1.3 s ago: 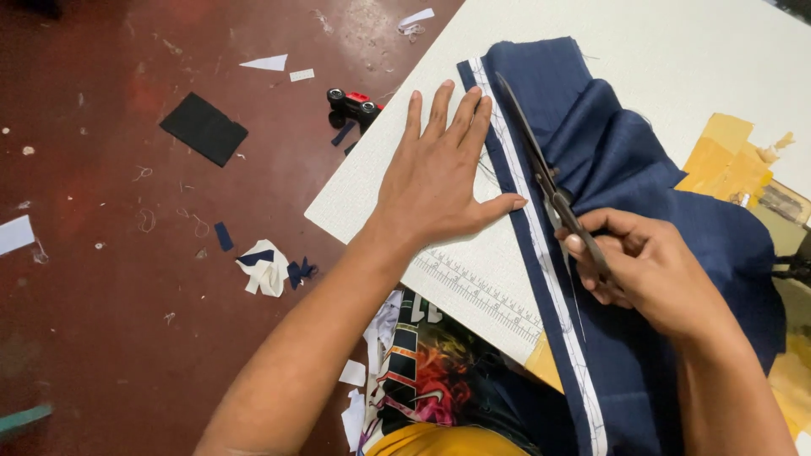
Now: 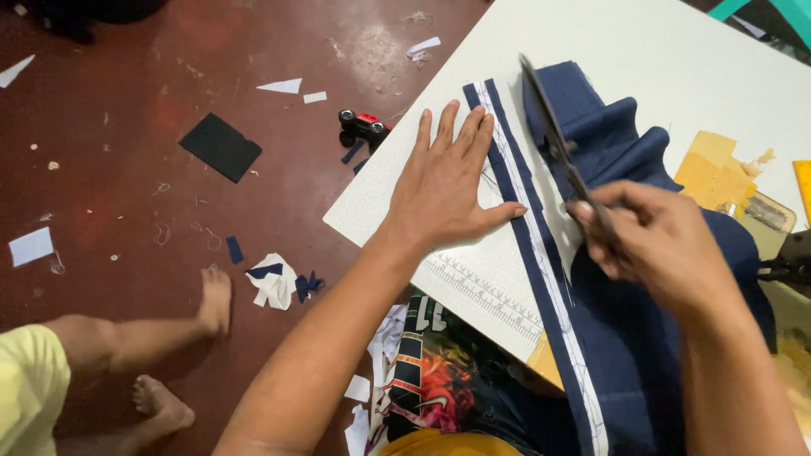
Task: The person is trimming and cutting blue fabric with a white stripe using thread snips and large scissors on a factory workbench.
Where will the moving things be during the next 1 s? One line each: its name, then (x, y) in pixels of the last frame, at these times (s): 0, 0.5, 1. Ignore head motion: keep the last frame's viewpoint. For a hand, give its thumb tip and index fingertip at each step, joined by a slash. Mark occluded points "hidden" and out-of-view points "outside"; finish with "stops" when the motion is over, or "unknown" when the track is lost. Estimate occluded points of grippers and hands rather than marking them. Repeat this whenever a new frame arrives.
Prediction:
large metal scissors: (566, 162) (727, 304) outside
navy fabric piece: (646, 234) (646, 234) (708, 320)
left hand: (528, 208)/(492, 116) (625, 265)/(601, 149) (787, 408)/(785, 396)

